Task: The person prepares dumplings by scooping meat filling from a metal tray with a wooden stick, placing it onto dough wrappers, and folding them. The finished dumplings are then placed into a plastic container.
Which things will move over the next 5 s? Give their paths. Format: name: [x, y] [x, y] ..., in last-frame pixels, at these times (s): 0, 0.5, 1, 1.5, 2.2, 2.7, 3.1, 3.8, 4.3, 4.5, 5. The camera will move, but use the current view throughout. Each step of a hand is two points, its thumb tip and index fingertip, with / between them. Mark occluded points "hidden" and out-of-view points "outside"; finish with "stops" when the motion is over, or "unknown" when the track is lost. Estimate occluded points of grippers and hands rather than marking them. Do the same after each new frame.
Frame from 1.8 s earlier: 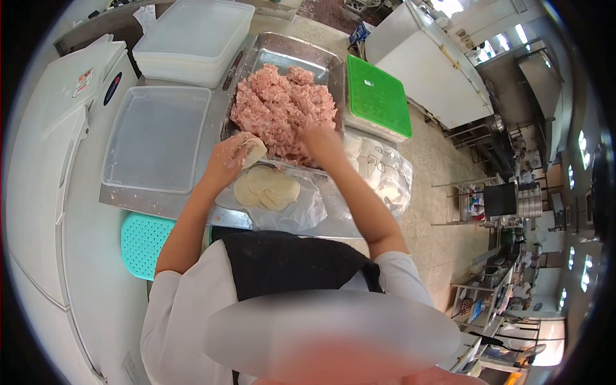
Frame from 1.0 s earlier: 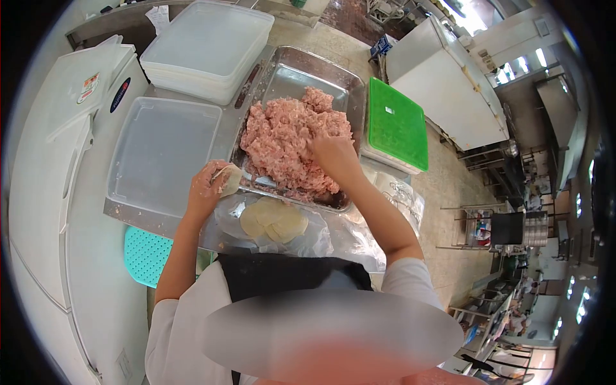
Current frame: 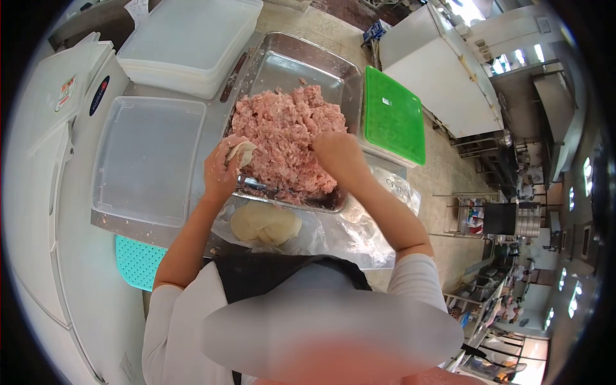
flat wooden stick: [310, 142] [317, 97] [307, 86] [311, 123] [295, 110] [295, 125] [290, 165] [246, 166] [260, 185] [272, 184] hidden
round dough wrapper: [244, 153] [242, 152] [242, 151] [236, 151] [219, 139] [221, 139] [218, 137] [223, 137] [229, 130] stops
left hand: [238, 150]/[240, 140] [238, 152]/[240, 141] [235, 153]/[240, 138] [229, 146]/[232, 135] [211, 138]/[210, 127] [213, 138]/[211, 125] [211, 138]/[206, 123] [218, 138]/[220, 123] [224, 130]/[226, 117] [227, 129]/[228, 115] [227, 130]/[231, 117]
right hand: [326, 145]/[326, 147] [329, 100]/[335, 103] [323, 88]/[326, 91] [324, 122]/[325, 123] [324, 123]/[331, 127] [319, 135]/[324, 137] [324, 174]/[329, 176] [261, 178]/[263, 179] [276, 191]/[278, 195] [287, 189]/[291, 194] [262, 163]/[263, 166]

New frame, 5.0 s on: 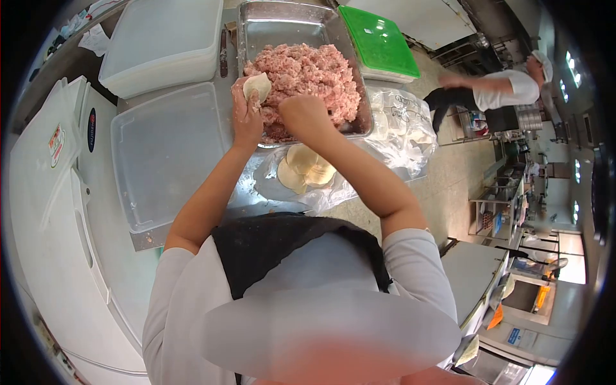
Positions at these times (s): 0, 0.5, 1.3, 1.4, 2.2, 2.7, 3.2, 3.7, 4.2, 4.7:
flat wooden stick: hidden hidden [361, 92] [342, 90] [342, 111] [353, 109] [301, 109] [310, 106] [332, 93] [328, 117]
round dough wrapper: [257, 89] [258, 87] [268, 82] [268, 83] [265, 84] [266, 85] [266, 84] [264, 84] [267, 88] [261, 85]
left hand: [253, 90]/[252, 78] [257, 89]/[253, 77] [270, 81]/[264, 68] [268, 81]/[264, 69] [265, 83]/[259, 72] [266, 83]/[262, 71] [266, 84]/[263, 72] [263, 83]/[259, 69] [270, 87]/[261, 72] [261, 85]/[254, 72]
right hand: [292, 110]/[294, 113] [305, 125]/[306, 128] [368, 65]/[346, 74] [349, 64]/[327, 71] [342, 88]/[326, 113] [364, 80]/[337, 105] [300, 84]/[288, 101] [308, 82]/[297, 104] [334, 69]/[317, 89] [343, 96]/[328, 111]

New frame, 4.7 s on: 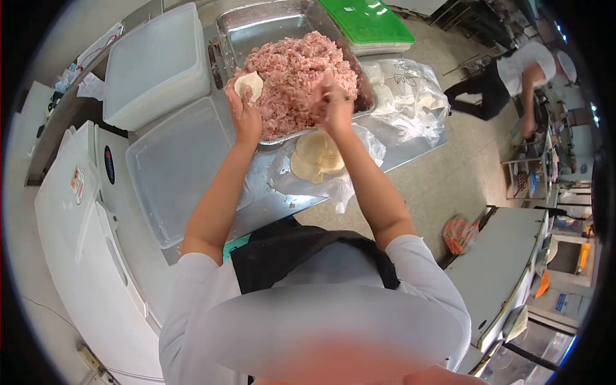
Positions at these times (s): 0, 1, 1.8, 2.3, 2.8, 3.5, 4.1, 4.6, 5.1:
flat wooden stick: [322, 100] [284, 79] [295, 111] [301, 87] [265, 58] [301, 39] [334, 76] [361, 51] [367, 44]
round dough wrapper: [249, 87] [232, 87] [231, 85] [231, 84] [227, 82] [241, 82] [248, 94] [253, 96] [249, 99]
left hand: [248, 87]/[240, 77] [230, 86]/[227, 76] [230, 87]/[226, 76] [228, 85]/[227, 74] [230, 87]/[221, 75] [241, 84]/[232, 75] [249, 98]/[237, 89] [251, 100]/[240, 89] [247, 101]/[233, 94]
right hand: [331, 76]/[320, 94] [318, 39]/[300, 60] [326, 80]/[312, 102] [307, 66]/[298, 85] [264, 33]/[259, 55] [317, 9]/[304, 28] [331, 53]/[320, 71] [352, 32]/[347, 51] [356, 23]/[350, 43]

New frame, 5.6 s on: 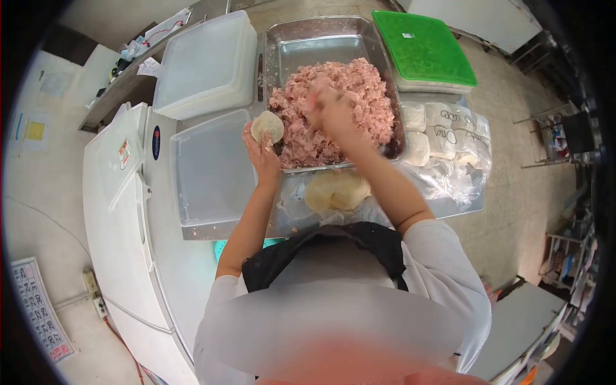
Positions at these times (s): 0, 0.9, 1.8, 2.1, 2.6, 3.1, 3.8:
flat wooden stick: [320, 110] [324, 88] [365, 65] [398, 73] [422, 63] [388, 126] [351, 60]
round dough wrapper: [268, 128] [263, 123] [267, 123] [278, 128] [284, 130] stops
left hand: [265, 132]/[255, 122] [269, 127]/[255, 113] [268, 130]/[257, 118] [271, 129]/[270, 119] [279, 127]/[279, 118] [277, 129]/[277, 120] [276, 131]/[278, 120]
right hand: [318, 85]/[309, 106] [325, 58]/[314, 87] [361, 41]/[355, 68] [391, 47]/[385, 74] [424, 32]/[408, 56] [385, 110]/[382, 133] [333, 42]/[332, 69]

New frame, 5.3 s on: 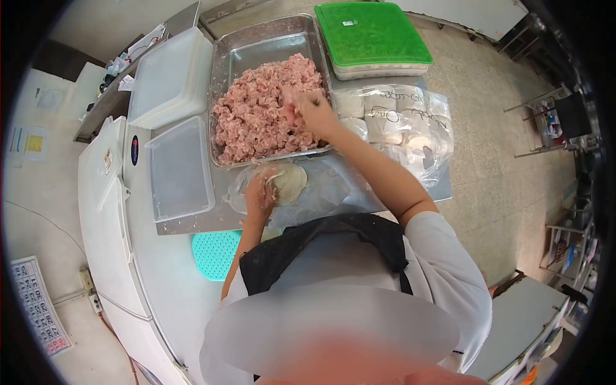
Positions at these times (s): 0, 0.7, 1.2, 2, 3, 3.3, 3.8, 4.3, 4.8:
flat wooden stick: [298, 110] [312, 86] [312, 103] [303, 103] [273, 161] [279, 130] [258, 124] [315, 142] [311, 131]
round dough wrapper: [286, 182] [274, 179] [226, 182] [242, 187] [215, 174] [220, 178] [274, 154] [246, 159] [274, 185]
left hand: [267, 182]/[273, 172] [269, 188]/[269, 179] [215, 182]/[215, 173] [238, 185]/[241, 175] [207, 173]/[207, 162] [213, 171]/[216, 161] [273, 147]/[278, 139] [235, 151]/[240, 143] [265, 174]/[272, 165]
right hand: [285, 96]/[289, 116] [306, 69]/[300, 85] [305, 107]/[304, 96] [338, 104]/[342, 102] [298, 165]/[297, 157] [306, 135]/[302, 126] [291, 144]/[291, 136] [342, 157]/[342, 153] [335, 125]/[345, 123]

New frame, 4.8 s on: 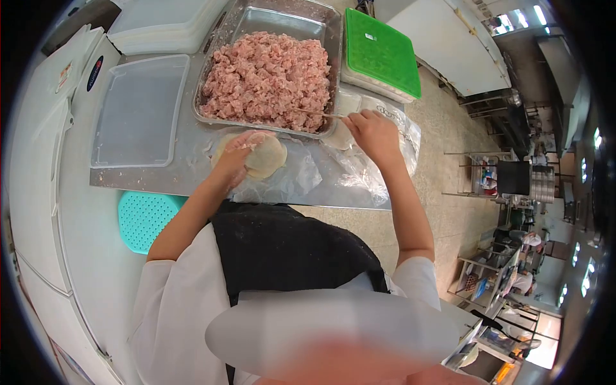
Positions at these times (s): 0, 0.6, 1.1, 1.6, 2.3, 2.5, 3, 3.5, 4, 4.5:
flat wooden stick: [322, 115] [272, 128] [257, 125] [273, 91] [285, 87] [322, 63] [298, 78] [310, 67] [286, 80] [299, 83]
round dough wrapper: [265, 155] [248, 152] [240, 147] [253, 91] [253, 85] [267, 78] [253, 73] [255, 71] [253, 78] [266, 82]
left hand: [260, 140]/[269, 133] [237, 141]/[245, 134] [229, 138]/[238, 129] [223, 70]/[248, 59] [234, 65]/[251, 56] [257, 58]/[256, 48] [264, 82]/[257, 63] [269, 80]/[257, 54] [269, 82]/[258, 69] [276, 97]/[269, 64]
right hand: [350, 119]/[357, 121] [290, 127]/[302, 132] [274, 121]/[283, 124] [286, 105]/[283, 99] [323, 102]/[323, 95] [343, 82]/[335, 84] [334, 90]/[329, 86] [345, 88]/[339, 79] [324, 91]/[319, 80] [332, 92]/[323, 84]

